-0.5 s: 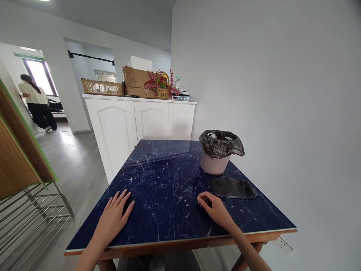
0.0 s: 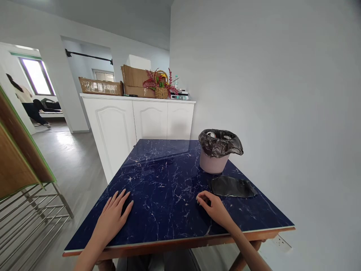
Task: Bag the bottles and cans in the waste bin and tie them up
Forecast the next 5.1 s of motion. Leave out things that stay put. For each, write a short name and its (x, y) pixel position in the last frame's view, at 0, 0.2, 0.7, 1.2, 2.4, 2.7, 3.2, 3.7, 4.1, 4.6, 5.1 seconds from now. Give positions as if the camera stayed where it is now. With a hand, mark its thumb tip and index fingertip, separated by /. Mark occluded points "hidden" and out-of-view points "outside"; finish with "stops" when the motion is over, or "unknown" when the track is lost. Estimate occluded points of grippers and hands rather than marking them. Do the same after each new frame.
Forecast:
pink plastic waste bin: (214, 159) (214, 159) (213, 158) (203, 160) (182, 182) stops
black bag filled with bottles and cans: (218, 143) (218, 143) (215, 143) (204, 145) (188, 145) (183, 150) (185, 146) (182, 147) (183, 147) (187, 147) (183, 145)
left hand: (131, 205)/(129, 193) (131, 205)/(129, 193) (130, 205)/(130, 193) (130, 205)/(129, 193) (147, 133)/(131, 133) (120, 156)/(129, 153) (158, 141)/(159, 141) (163, 108)/(167, 118) (186, 125)/(180, 117) (185, 139)/(185, 142) (166, 136)/(171, 129)
right hand: (198, 197)/(197, 201) (198, 196)/(198, 200) (222, 147)/(223, 138) (210, 145)/(215, 144) (240, 133)/(245, 134) (247, 154)/(232, 154) (207, 131)/(202, 128) (195, 116)/(195, 117) (174, 137)/(171, 139) (190, 128)/(187, 114) (220, 102)/(223, 112)

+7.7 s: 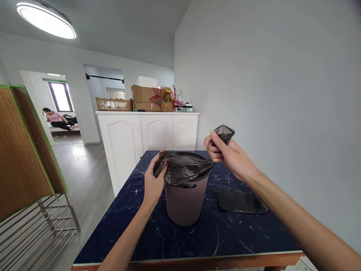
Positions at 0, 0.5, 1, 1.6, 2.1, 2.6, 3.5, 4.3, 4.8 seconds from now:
black bag filled with bottles and cans: (186, 168) (181, 167) (182, 170) (187, 163) (184, 160) (188, 165) (189, 164) (182, 165) (182, 167)
left hand: (166, 161)/(164, 153) (137, 162)/(136, 161) unknown
right hand: (210, 131)/(206, 148) (207, 133)/(204, 150) (201, 133)/(199, 151) (194, 126)/(196, 136) (178, 147)/(181, 148) unknown

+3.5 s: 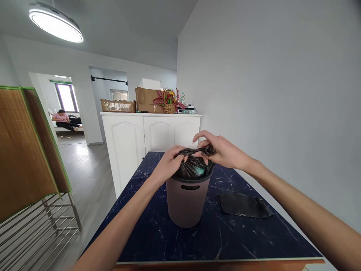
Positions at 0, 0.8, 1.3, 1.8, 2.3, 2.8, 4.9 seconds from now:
black bag filled with bottles and cans: (192, 166) (185, 167) (185, 169) (192, 159) (236, 144) (234, 170) (232, 178)
empty black trash bag: (244, 205) (244, 205) (244, 205) (244, 205) (244, 205) (244, 205) (183, 224)
left hand: (185, 154)/(188, 164) (184, 146)/(184, 150) (176, 143)/(176, 147) (156, 152)/(160, 153) (148, 189)/(147, 194) (152, 193)/(151, 198) (184, 232)/(186, 236)
right hand: (195, 155)/(193, 151) (190, 157)/(186, 155) (194, 171)/(196, 166) (191, 136)/(202, 144) (257, 126)/(263, 136) (247, 161)/(253, 167) (194, 253)/(191, 243)

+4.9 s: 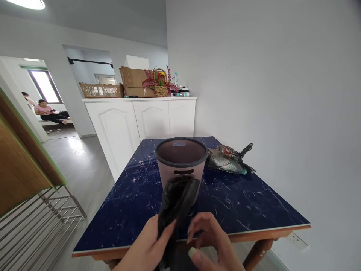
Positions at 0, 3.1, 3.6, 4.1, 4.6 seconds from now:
empty black trash bag: (177, 209) (128, 190) (148, 177) (161, 168) (169, 169)
right hand: (186, 242)/(184, 229) (192, 155)/(196, 131) unknown

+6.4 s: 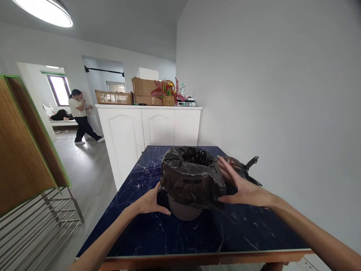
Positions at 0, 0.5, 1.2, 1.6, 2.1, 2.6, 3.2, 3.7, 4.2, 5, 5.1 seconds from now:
pink plastic waste bin: (186, 202) (193, 203) (264, 193) (267, 196) stops
black bag filled with bottles and cans: (240, 169) (240, 169) (240, 169) (240, 169) (240, 169) (240, 169) (240, 169) (240, 169) (240, 169) (210, 157) (205, 156)
empty black trash bag: (193, 176) (202, 181) (279, 181) (283, 184) stops
left hand: (170, 213)/(166, 175) (163, 203)/(162, 189) (164, 200)/(163, 188) (163, 199)/(163, 187) (166, 187)/(165, 177) (164, 177)/(163, 170) (164, 179)/(163, 172) stops
right hand: (218, 195)/(218, 156) (211, 185)/(208, 181) (278, 178)/(277, 169) (242, 210)/(236, 206) (196, 184)/(195, 184) (192, 173)/(192, 177) (193, 174)/(192, 178) (192, 174)/(192, 178) (197, 170)/(196, 172) (213, 173)/(211, 164) (207, 174)/(204, 165)

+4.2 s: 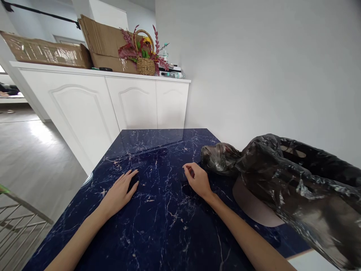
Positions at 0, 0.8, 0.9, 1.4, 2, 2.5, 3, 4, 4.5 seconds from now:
black bag filled with bottles and cans: (222, 160) (220, 159) (216, 160) (195, 168) (150, 172) (154, 171) (154, 171) (152, 175) (146, 183)
left hand: (139, 183)/(138, 171) (139, 186)/(140, 173) (139, 185)/(141, 173) (139, 185)/(142, 174) (142, 182)/(145, 174) (145, 188)/(154, 182) (140, 179)/(140, 181) (144, 179)/(143, 185) (118, 170)/(118, 171)
right hand: (185, 168)/(183, 168) (204, 168)/(201, 156) (197, 169)/(193, 158) (204, 159)/(211, 151) (181, 177)/(177, 174) (169, 194)/(166, 190) (182, 176)/(187, 179) (174, 186)/(176, 185) (178, 191)/(175, 196)

